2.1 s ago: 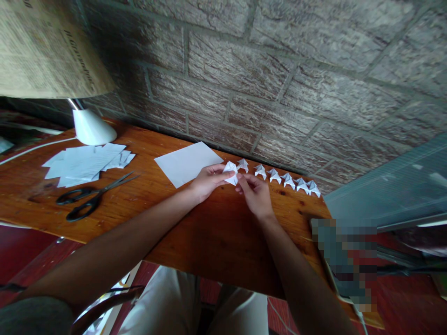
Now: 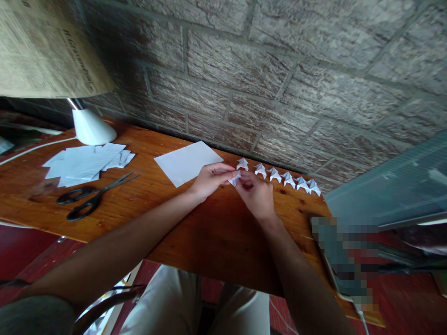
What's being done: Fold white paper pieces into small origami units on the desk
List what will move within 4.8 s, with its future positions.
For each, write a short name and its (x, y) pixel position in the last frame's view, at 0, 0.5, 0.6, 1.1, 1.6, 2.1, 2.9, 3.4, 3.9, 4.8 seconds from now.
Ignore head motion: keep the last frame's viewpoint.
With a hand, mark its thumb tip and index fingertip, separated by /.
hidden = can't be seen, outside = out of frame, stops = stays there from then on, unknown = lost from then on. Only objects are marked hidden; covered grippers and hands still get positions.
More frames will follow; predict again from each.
left hand: (238, 174)/(235, 170) (234, 169)/(232, 164) (235, 170)/(233, 164) (236, 170)/(235, 166) (237, 172)/(236, 169) (234, 178)/(236, 178) (235, 180)/(236, 180) (235, 180)/(235, 180) (235, 180)/(236, 180) (237, 178)/(238, 172)

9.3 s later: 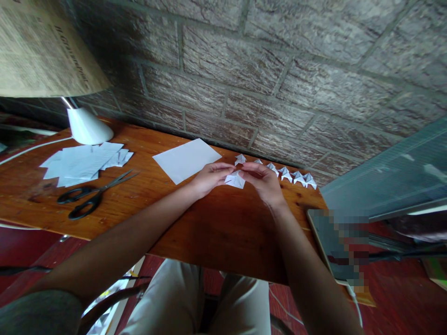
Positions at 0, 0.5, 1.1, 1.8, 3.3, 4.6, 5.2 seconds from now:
left hand: (237, 170)/(237, 169) (240, 175)/(240, 170) (237, 180)/(241, 175) (239, 179)/(242, 173) (237, 175)/(237, 169) (235, 169)/(232, 168) (237, 170)/(233, 167)
right hand: (240, 174)/(243, 166) (243, 171)/(244, 163) (243, 178)/(243, 170) (245, 177)/(243, 171) (241, 171)/(239, 166) (235, 179)/(234, 180) (235, 178)/(232, 180)

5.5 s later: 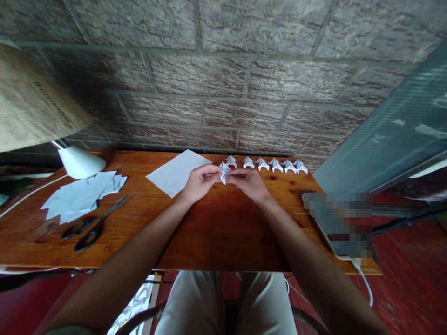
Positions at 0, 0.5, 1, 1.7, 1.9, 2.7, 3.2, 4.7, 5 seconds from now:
right hand: (227, 177)/(225, 177) (225, 178)/(225, 177) (226, 177)/(228, 175) (226, 178)/(228, 173) (226, 177)/(228, 173) (226, 177)/(228, 173) (226, 177)/(229, 172) (228, 180)/(230, 164) (226, 180)/(226, 169)

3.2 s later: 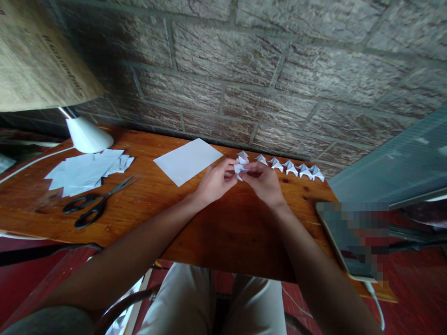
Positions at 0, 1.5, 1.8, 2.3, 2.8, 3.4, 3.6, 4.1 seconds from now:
left hand: (236, 178)/(239, 166) (241, 175)/(239, 163) (241, 176)/(239, 164) (240, 173)/(240, 165) (241, 173)/(241, 166) (241, 175)/(240, 167) (241, 175)/(241, 167) (238, 167)/(236, 160)
right hand: (239, 173)/(242, 168) (242, 177)/(245, 159) (240, 176)/(241, 164) (240, 175)/(238, 168) (239, 174)/(238, 169) (239, 174)/(238, 171) (239, 174)/(238, 171) (244, 164)/(242, 166)

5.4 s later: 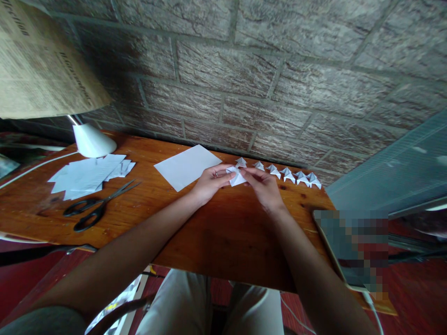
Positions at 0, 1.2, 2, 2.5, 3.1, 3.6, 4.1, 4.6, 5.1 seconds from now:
left hand: (237, 174)/(235, 166) (238, 181)/(237, 175) (239, 182)/(237, 177) (238, 177)/(236, 175) (236, 173)/(233, 168) stops
right hand: (241, 171)/(240, 170) (239, 183)/(239, 182) (239, 183)/(239, 182) (239, 180)/(238, 178) (237, 184)/(236, 174) (237, 182)/(235, 174) (236, 181)/(235, 176) (239, 180)/(238, 172) (242, 176)/(239, 172)

